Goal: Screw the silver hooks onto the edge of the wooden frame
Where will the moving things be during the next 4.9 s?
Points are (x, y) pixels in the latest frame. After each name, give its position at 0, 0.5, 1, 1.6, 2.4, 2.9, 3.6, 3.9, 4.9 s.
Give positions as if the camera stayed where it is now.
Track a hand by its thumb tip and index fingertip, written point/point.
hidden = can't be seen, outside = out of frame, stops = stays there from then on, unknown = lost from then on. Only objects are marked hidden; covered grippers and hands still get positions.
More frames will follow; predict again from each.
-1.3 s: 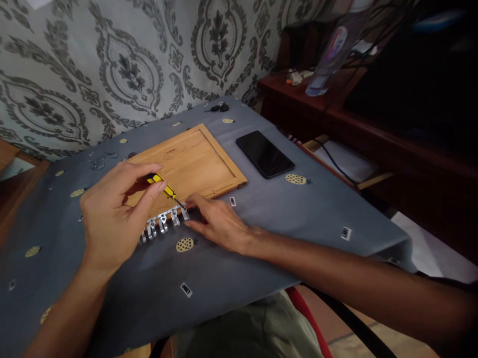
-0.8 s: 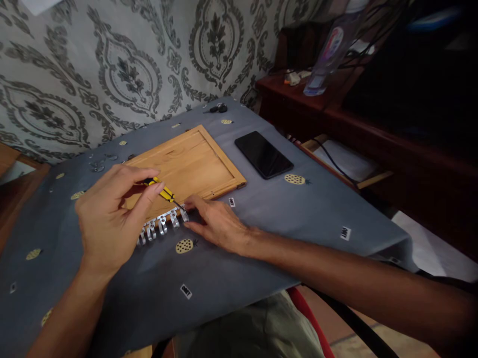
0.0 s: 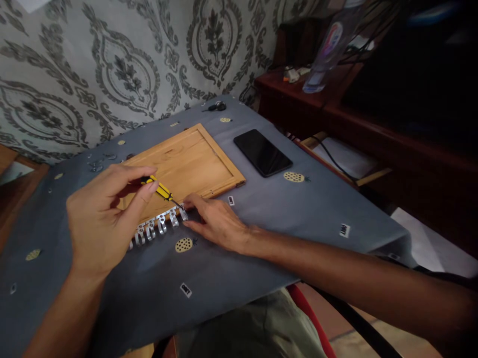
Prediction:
left hand: (153, 182)/(157, 169) (155, 181)/(158, 175) (157, 178)/(155, 177) (155, 182)/(155, 175) (150, 181)/(152, 179) (155, 181)/(156, 177) (153, 182)/(155, 182) (150, 184)/(150, 173) (155, 184)/(158, 179)

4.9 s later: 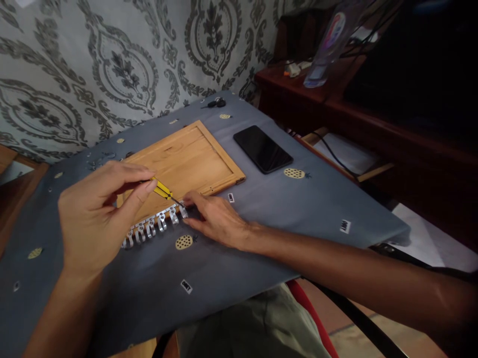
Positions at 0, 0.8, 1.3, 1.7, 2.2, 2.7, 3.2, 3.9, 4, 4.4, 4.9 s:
left hand: (154, 181)/(157, 176) (151, 181)/(156, 170) (152, 177)/(153, 172) (150, 177)/(156, 175) (152, 176)/(152, 165) (155, 178)/(155, 165) (152, 180)/(157, 166) stops

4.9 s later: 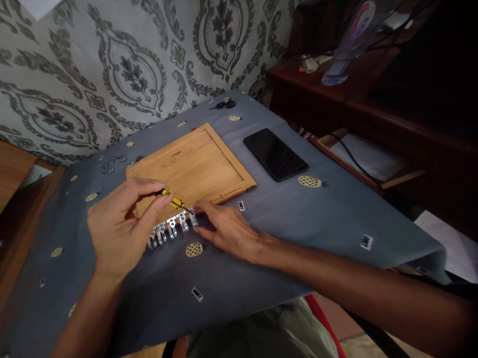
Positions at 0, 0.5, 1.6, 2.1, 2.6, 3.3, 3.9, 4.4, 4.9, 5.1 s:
yellow and black screwdriver: (176, 201) (178, 200) (177, 202) (178, 201) (179, 203) (178, 203) (185, 206) stops
left hand: (166, 194)/(168, 186) (169, 193)/(174, 182) (169, 193)/(172, 187) (170, 194)/(175, 188) (174, 196)/(172, 188) (173, 194)/(174, 186) (175, 168)/(190, 179) (175, 159)/(187, 176) (178, 157)/(186, 175) (170, 157)/(179, 170)

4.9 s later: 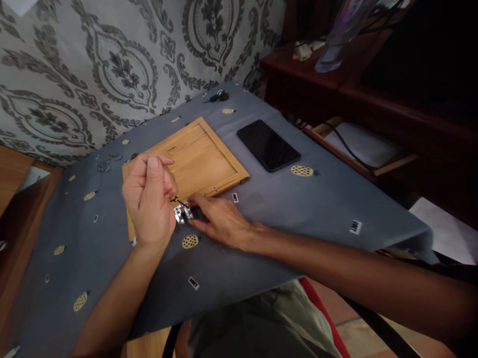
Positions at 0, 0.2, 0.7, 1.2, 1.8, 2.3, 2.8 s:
yellow and black screwdriver: (172, 197) (171, 199) (169, 202) (172, 202) (173, 203) (158, 199) (165, 199)
left hand: (162, 150)/(173, 168) (156, 151)/(166, 164) (138, 141)/(166, 160) (141, 142)/(164, 160) (144, 146)/(171, 162) (99, 144)/(137, 156) (121, 145)/(152, 159)

